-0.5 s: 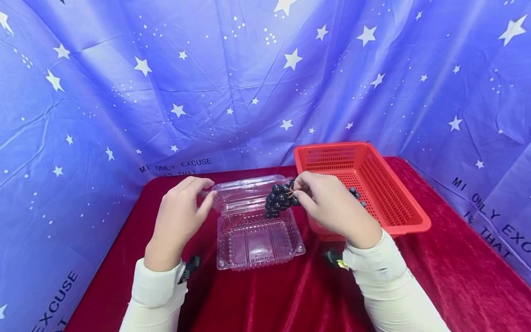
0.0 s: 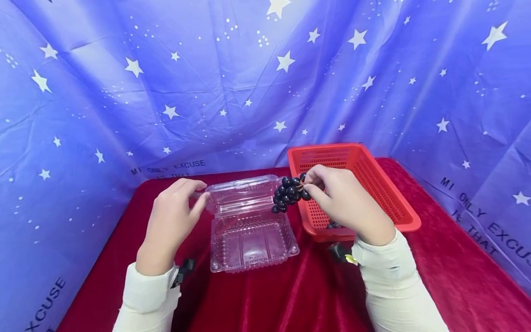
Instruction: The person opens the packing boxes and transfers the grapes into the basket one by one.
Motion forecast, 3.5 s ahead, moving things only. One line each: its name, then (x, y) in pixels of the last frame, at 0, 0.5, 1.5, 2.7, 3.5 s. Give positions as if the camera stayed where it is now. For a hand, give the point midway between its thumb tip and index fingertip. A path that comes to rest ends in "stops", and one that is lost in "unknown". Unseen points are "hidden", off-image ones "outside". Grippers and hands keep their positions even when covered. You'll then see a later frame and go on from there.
bunch of dark grapes: (288, 193) (307, 189) (323, 195) (332, 211) (332, 210)
right hand: (313, 187) (332, 183) (353, 187) (358, 202) (352, 197)

